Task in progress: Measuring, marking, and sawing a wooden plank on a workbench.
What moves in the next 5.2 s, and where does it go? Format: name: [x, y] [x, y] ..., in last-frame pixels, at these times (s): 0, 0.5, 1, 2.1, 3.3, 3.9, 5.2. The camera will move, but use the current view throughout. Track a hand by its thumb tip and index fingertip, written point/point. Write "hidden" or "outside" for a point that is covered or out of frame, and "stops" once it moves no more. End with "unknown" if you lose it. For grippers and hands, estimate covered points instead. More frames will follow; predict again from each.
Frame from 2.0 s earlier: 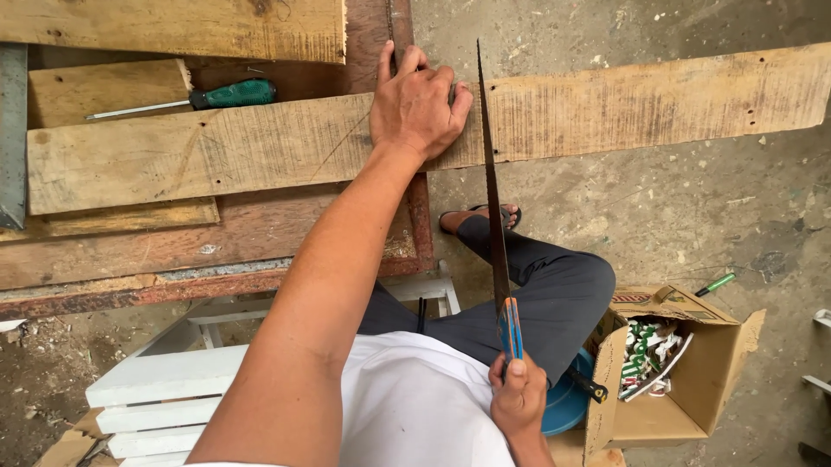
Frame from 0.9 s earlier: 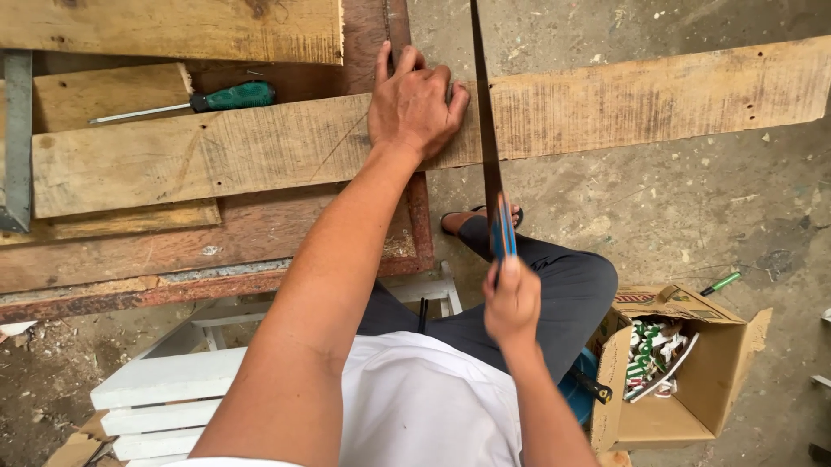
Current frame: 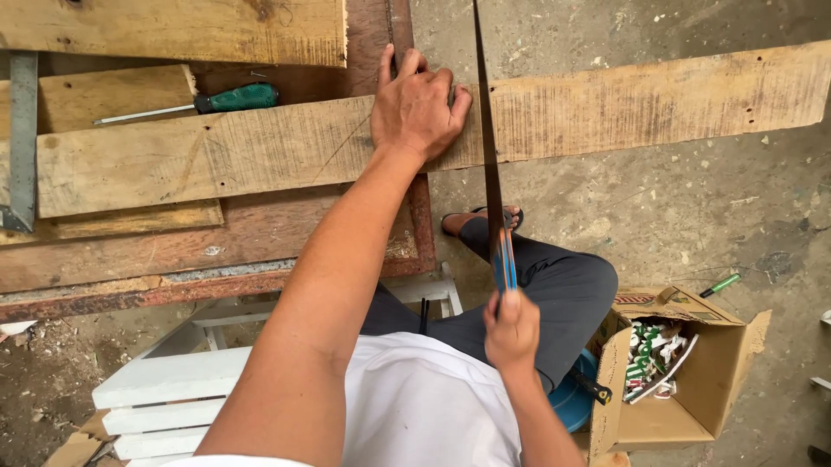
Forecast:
handsaw with blue and orange handle: [493, 188] [498, 228] [490, 125] [510, 138] [495, 185] [496, 224] [489, 104]
left hand: [467, 86]/[443, 93] [466, 88]/[444, 92] [467, 88]/[444, 91] [465, 86]/[444, 99] [473, 179]/[458, 75] stops
right hand: [512, 294]/[490, 323] [520, 344]/[493, 365] [506, 231]/[489, 263] [523, 250]/[504, 270] [522, 301]/[494, 319] [517, 337]/[498, 365] [509, 203]/[490, 249]

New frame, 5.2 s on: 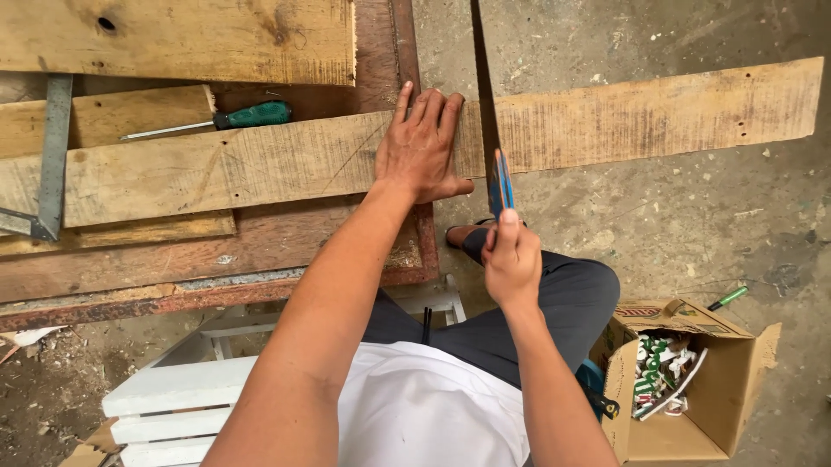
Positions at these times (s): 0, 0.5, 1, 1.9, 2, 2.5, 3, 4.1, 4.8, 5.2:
handsaw with blue and orange handle: [488, 119] [495, 190] [490, 133] [500, 244] [500, 262] [492, 174] [490, 150] [487, 120] [502, 246] [490, 132]
right hand: [509, 213]/[491, 258] [514, 299]/[500, 336] [511, 230]/[494, 278] [523, 357]/[501, 381] [522, 370]/[503, 397] [510, 272]/[490, 302] [509, 248]/[490, 280] [509, 221]/[480, 240] [533, 374]/[506, 390] [516, 242]/[497, 274]

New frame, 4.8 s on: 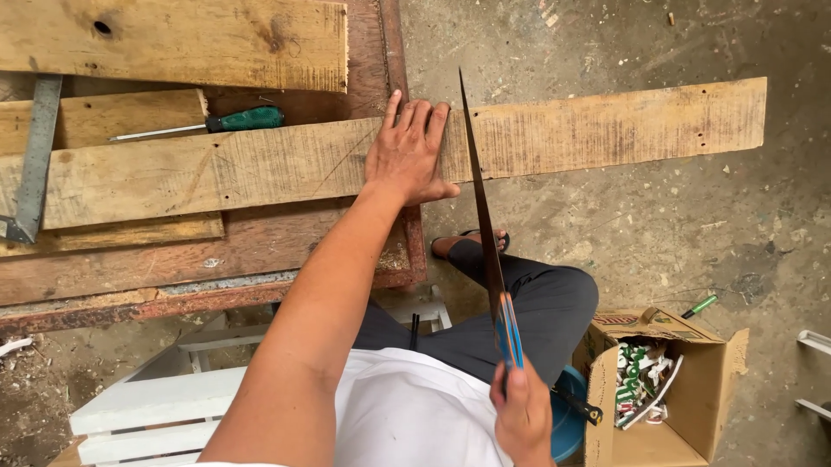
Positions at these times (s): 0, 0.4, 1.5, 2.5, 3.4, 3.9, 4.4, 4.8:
handsaw with blue and orange handle: [488, 246] [475, 137] [475, 156] [479, 196] [476, 157] [484, 225] [474, 126] [480, 212]
right hand: [521, 369]/[495, 388] [501, 240]/[484, 273] [498, 259]/[474, 284] [497, 299]/[480, 322] [495, 259]/[479, 290] [504, 335]/[486, 359] [496, 221]/[476, 256] [501, 322]/[484, 346]

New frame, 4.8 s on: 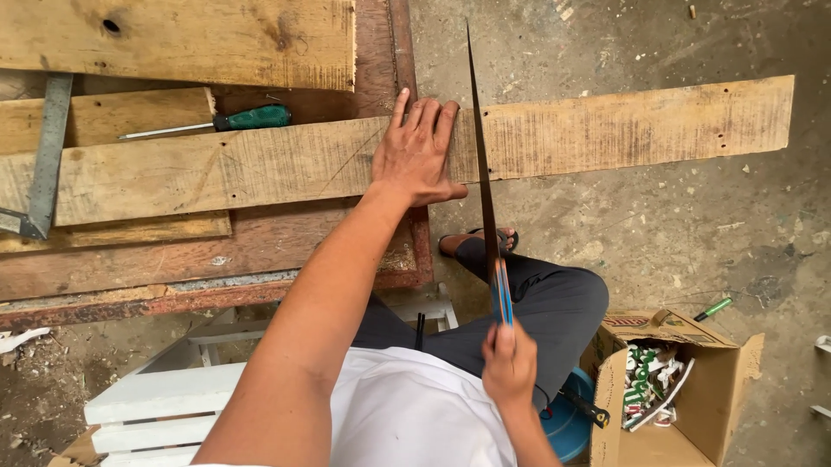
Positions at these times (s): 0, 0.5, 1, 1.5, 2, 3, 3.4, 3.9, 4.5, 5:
handsaw with blue and orange handle: [488, 214] [483, 134] [491, 248] [484, 138] [494, 260] [493, 269] [486, 145] [486, 135] [485, 137] [486, 172]
left hand: [473, 195]/[454, 100] [469, 196]/[454, 102] [472, 197]/[453, 103] [468, 194]/[454, 112] [469, 194]/[456, 110] [475, 195]/[456, 102] [469, 196]/[453, 103] [470, 184]/[456, 88] [462, 175]/[454, 90] [464, 178]/[453, 90]
right hand: [508, 328]/[490, 351] [501, 236]/[484, 269] [509, 362]/[492, 384] [504, 237]/[481, 268] [515, 368]/[494, 395] [516, 382]/[495, 405] [505, 248]/[487, 282] [500, 235]/[483, 257] [504, 244]/[482, 262] [507, 276]/[490, 305]

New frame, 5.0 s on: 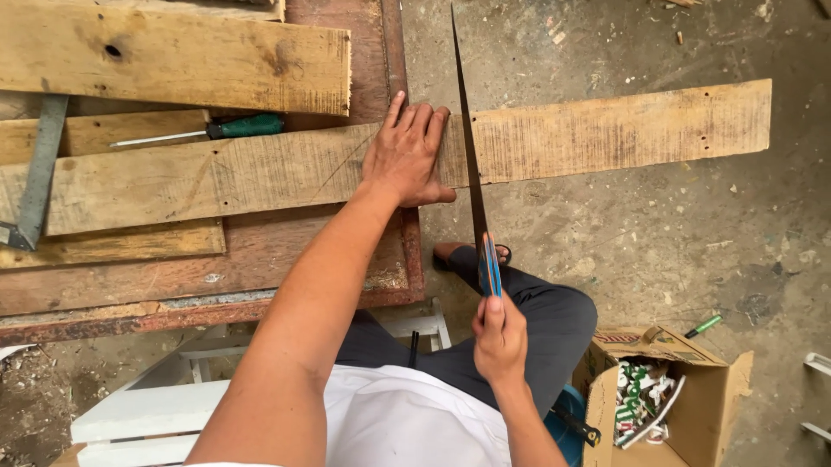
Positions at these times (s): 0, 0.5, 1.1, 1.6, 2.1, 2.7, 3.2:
handsaw with blue and orange handle: [476, 195] [481, 228] [485, 261] [472, 136] [485, 267] [475, 185] [474, 168]
right hand: [495, 298]/[479, 325] [501, 333]/[483, 356] [504, 369]/[490, 396] [495, 230]/[474, 267] [506, 373]/[486, 398] [493, 282]/[476, 316] [489, 270]/[478, 299]

